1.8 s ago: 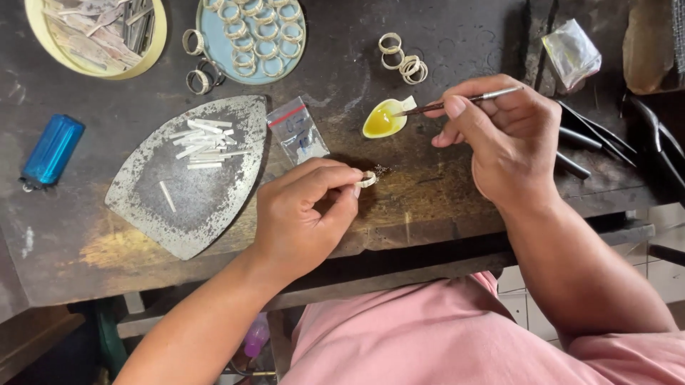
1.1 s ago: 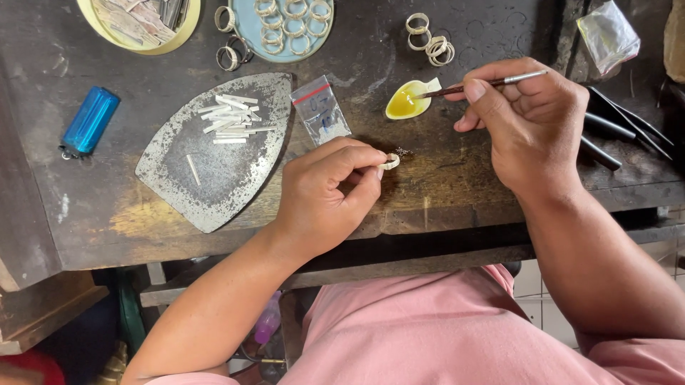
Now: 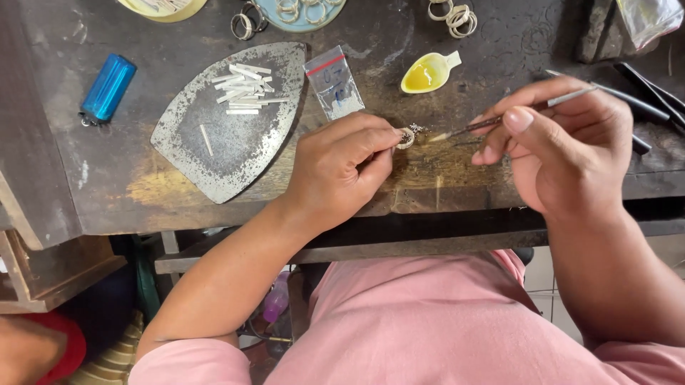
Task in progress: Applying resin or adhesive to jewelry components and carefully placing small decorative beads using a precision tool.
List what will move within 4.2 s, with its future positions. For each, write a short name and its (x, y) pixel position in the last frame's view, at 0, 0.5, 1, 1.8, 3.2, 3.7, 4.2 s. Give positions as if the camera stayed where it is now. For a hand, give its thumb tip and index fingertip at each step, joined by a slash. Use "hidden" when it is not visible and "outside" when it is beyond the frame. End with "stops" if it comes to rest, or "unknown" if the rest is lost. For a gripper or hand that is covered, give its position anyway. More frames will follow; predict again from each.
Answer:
patterned silver ring: (405, 138) (410, 140) (410, 141) (395, 121) (390, 112) stops
thin brown brush with metal end: (514, 113) (494, 127) (492, 128) (531, 46) (527, 68) (481, 130) (467, 140)
left hand: (391, 141)/(399, 141) (394, 142)/(404, 143) (395, 141)/(403, 144) (386, 128)/(388, 126) (390, 119)/(388, 128) (377, 121)/(383, 126) (381, 122)/(385, 123)
right hand: (508, 116)/(510, 148) (485, 125)/(484, 146) (480, 126)/(478, 135) (510, 47)/(515, 42) (512, 68)/(510, 62) (466, 126)/(472, 119) (452, 136)/(453, 131)

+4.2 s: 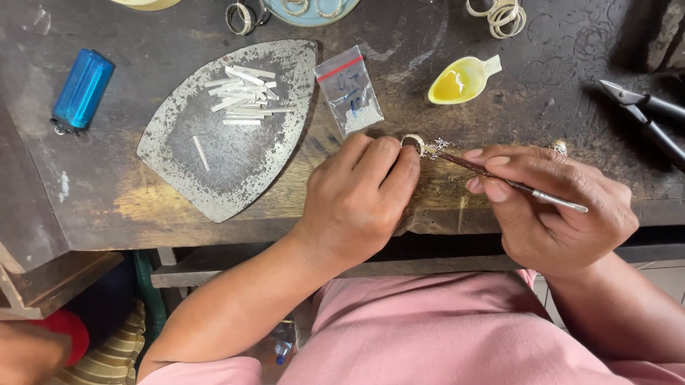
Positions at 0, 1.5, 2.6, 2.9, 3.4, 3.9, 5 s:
patterned silver ring: (412, 145) (410, 143) (412, 165) (411, 163) (414, 164) (416, 166) (418, 210)
thin brown brush with metal end: (507, 181) (540, 155) (553, 143) (535, 136) (530, 136) (536, 136) (550, 165)
left hand: (405, 153)/(408, 151) (406, 149)/(408, 155) (399, 171)/(406, 170) (398, 167)/(403, 170) (402, 168)/(406, 169) (406, 169)/(412, 171) (417, 213)/(419, 224)
right hand: (490, 176)/(491, 166) (528, 155)/(522, 143) (550, 140)/(555, 135) (534, 130)/(538, 129) (527, 128)/(528, 128) (534, 135)/(533, 131) (559, 159)/(550, 163)

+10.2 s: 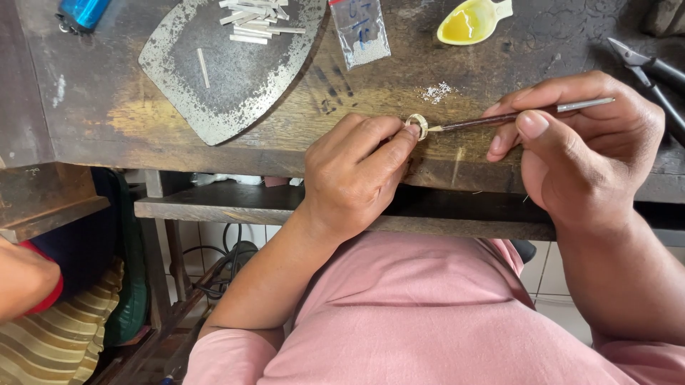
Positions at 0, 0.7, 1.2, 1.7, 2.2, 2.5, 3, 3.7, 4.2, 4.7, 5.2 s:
patterned silver ring: (417, 126) (418, 126) (417, 127) (416, 116) stops
left hand: (411, 132)/(412, 133) (411, 132)/(415, 131) (413, 134)/(416, 133) (415, 123)/(415, 123) (414, 119)/(415, 116) (413, 120)/(415, 117) stops
right hand: (521, 114)/(516, 103) (516, 116)/(514, 104) (532, 109)/(524, 117) (530, 104)/(520, 115) (523, 100)/(511, 105) (526, 100)/(516, 103) (527, 101)/(515, 104) (528, 102)/(518, 105) (533, 108)/(526, 103) (518, 110)/(516, 101) (522, 111)/(518, 101)

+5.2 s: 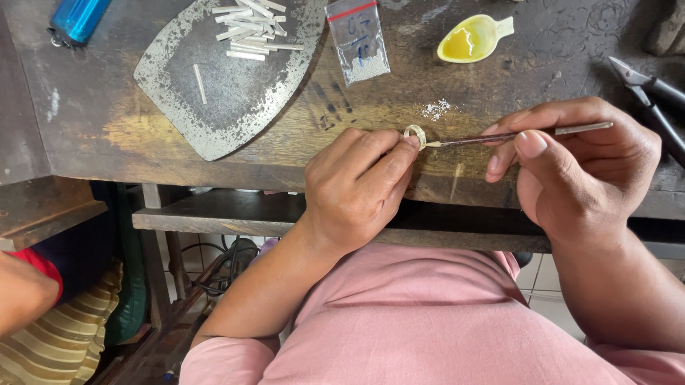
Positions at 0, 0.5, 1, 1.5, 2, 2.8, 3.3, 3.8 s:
patterned silver ring: (415, 137) (416, 137) (416, 136) (417, 136) (412, 148) (417, 157) stops
thin brown brush with metal end: (519, 135) (519, 135) (521, 135) (523, 136) (529, 131) (527, 149) stops
left hand: (414, 144)/(415, 145) (414, 144)/(415, 145) (413, 145)/(416, 144) (415, 147)/(416, 144) (403, 154)/(405, 160) (405, 159)/(409, 163) stops
right hand: (522, 135)/(519, 124) (517, 137)/(516, 126) (522, 136)/(520, 125) (525, 137)/(521, 125) (537, 134)/(529, 125) (539, 150)/(526, 142) (532, 152)/(520, 143) (527, 148)/(516, 140)

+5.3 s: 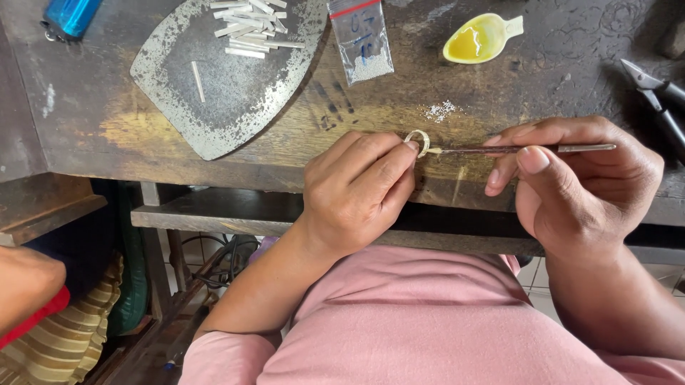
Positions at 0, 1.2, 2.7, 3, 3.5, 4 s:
patterned silver ring: (417, 142) (401, 153) (381, 148) (382, 138) (391, 140) (411, 152)
left hand: (409, 146)/(411, 152) (401, 161)/(399, 165) (380, 137)/(388, 126) (384, 129)/(389, 115) (383, 128)/(389, 124) (409, 162)/(408, 161)
right hand: (526, 152)/(524, 140) (538, 144)/(531, 147) (532, 148)/(530, 144) (529, 148)/(530, 142) (529, 149)/(531, 143) (541, 162)/(540, 149)

